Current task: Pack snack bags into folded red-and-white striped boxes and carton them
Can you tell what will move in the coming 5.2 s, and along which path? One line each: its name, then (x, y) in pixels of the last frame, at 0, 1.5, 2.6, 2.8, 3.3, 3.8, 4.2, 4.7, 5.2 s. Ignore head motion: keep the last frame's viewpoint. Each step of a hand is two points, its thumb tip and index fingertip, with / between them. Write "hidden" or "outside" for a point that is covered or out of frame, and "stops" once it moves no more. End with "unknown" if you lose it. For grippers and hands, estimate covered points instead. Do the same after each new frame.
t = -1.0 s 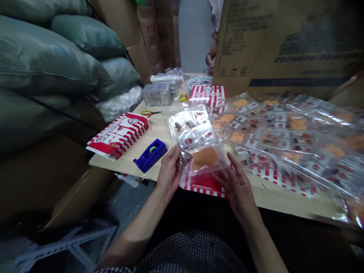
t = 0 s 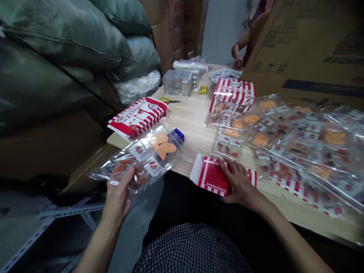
red-and-white striped box: (223, 178) (218, 194) (218, 193) (217, 194) (215, 195) (218, 192) stops
clear snack bag: (142, 161) (162, 180) (156, 188) (157, 194) (168, 173) (166, 185) (162, 188) (169, 180) (175, 178)
left hand: (138, 169)/(133, 162) (156, 170)/(155, 164) (144, 186)/(144, 176) (146, 179)/(149, 172) (160, 167)/(157, 161) (158, 181)/(156, 173) (158, 182)/(161, 173) (161, 169)/(163, 160) (169, 168)/(166, 163)
right hand: (222, 194)/(218, 161) (221, 211)/(206, 182) (218, 209)/(207, 177) (220, 210)/(207, 179) (218, 212)/(206, 180) (216, 207)/(207, 176) (217, 205)/(209, 175) (221, 209)/(208, 178) (219, 209)/(209, 178)

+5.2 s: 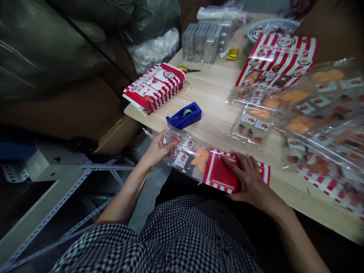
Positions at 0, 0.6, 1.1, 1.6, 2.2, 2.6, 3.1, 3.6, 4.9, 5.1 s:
red-and-white striped box: (235, 174) (236, 173) (234, 172) (233, 175) (234, 174) (231, 175) (268, 149) (230, 205) stops
clear snack bag: (187, 154) (185, 156) (172, 147) (184, 160) (198, 159) (207, 147) (271, 127) (235, 170) (242, 181) (241, 179)
left hand: (182, 143)/(179, 137) (179, 145)/(176, 140) (168, 144)/(162, 139) (177, 154)/(178, 147) (202, 158)/(198, 146) (208, 157)/(216, 154) (248, 160)/(251, 138) (225, 173)/(220, 156) (226, 177)/(231, 173) (230, 178)/(232, 177)
right hand: (228, 189)/(223, 159) (230, 187)/(223, 158) (226, 186)/(224, 157) (226, 188)/(223, 158) (227, 187)/(226, 157) (220, 187)/(229, 155) (250, 172)/(336, 158) (257, 179)/(250, 164) (256, 191)/(250, 193) (252, 190)/(249, 180)

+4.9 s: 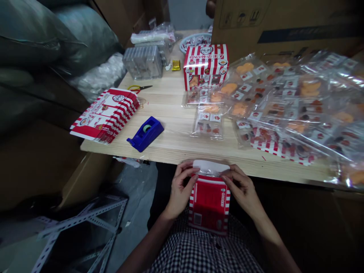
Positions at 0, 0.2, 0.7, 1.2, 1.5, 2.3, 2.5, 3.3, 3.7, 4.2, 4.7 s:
red-and-white striped box: (210, 201) (209, 200) (209, 201) (208, 198) (208, 200) (211, 200) (212, 196) (207, 200) (208, 201) (205, 200) (202, 208)
left hand: (196, 176)/(200, 171) (200, 176)/(202, 174) (195, 177)/(199, 173) (192, 173)/(195, 176) (193, 174)/(194, 179) (198, 176)/(198, 182) (200, 178)/(200, 183) (194, 175)/(195, 165) (198, 177)/(204, 171) (197, 175)/(202, 170) (189, 175)/(196, 173)
right hand: (224, 178)/(221, 181) (220, 178)/(215, 171) (215, 179)/(209, 176) (224, 182)/(227, 167) (221, 178)/(221, 173) (232, 173)/(226, 167) (229, 174)/(222, 171) (228, 177)/(218, 172) (224, 180)/(221, 174) (222, 177)/(214, 173) (209, 177)/(203, 173)

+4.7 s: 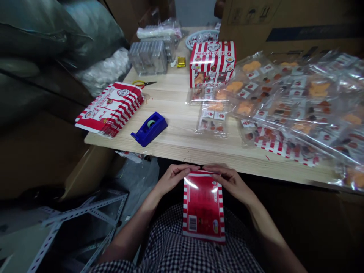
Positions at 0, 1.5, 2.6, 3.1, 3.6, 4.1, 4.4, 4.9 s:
red-and-white striped box: (204, 205) (203, 208) (205, 207) (204, 205) (210, 190) (199, 179) (199, 188) (201, 183)
left hand: (192, 171)/(199, 170) (192, 184)/(202, 171) (141, 133)/(138, 138) (131, 135)/(134, 137) (137, 149)/(138, 149) (195, 181)/(182, 163) (194, 179)/(181, 162) (202, 191)/(202, 185)
right hand: (212, 174)/(205, 171) (215, 182)/(205, 171) (212, 178)/(207, 173) (212, 178)/(206, 174) (227, 179)/(223, 172) (208, 195)/(201, 190) (211, 189)/(198, 180) (215, 197)/(203, 184)

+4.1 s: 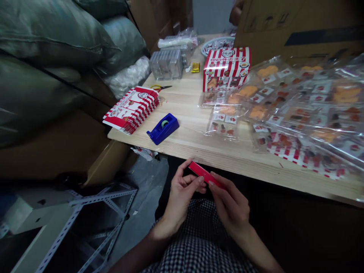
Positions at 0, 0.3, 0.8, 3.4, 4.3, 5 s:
red-and-white striped box: (206, 177) (206, 186) (208, 180) outside hidden hidden
red-and-white striped box: (130, 106) (130, 106) (130, 106) hidden (121, 100) (207, 150)
left hand: (202, 176)/(191, 160) (201, 175)/(190, 159) (209, 186)/(209, 182) (219, 164)/(229, 151) (119, 112)/(119, 112) (181, 150)/(184, 142)
right hand: (214, 192)/(207, 184) (217, 186)/(205, 176) (221, 193)/(210, 178) unknown

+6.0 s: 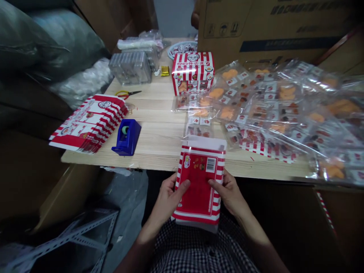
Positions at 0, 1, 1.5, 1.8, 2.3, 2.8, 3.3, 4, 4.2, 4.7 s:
red-and-white striped box: (200, 184) (199, 197) (198, 208) (198, 208) (198, 209) (199, 211) stops
left hand: (188, 181)/(191, 172) (177, 166)/(180, 167) (181, 174)/(182, 178) (182, 169)/(181, 155) (186, 173)/(190, 167) (187, 173)/(192, 166) (188, 173)/(195, 170) (193, 176)/(197, 174) (191, 176)/(197, 174) (192, 174)/(198, 171)
right hand: (210, 181)/(209, 169) (211, 167)/(207, 160) (210, 171)/(211, 175) (210, 169)/(214, 149) (209, 171)/(203, 166) (204, 171)/(200, 164) (210, 172)/(203, 169) (210, 176)/(204, 170) (213, 174)/(205, 169) (212, 175)/(208, 172)

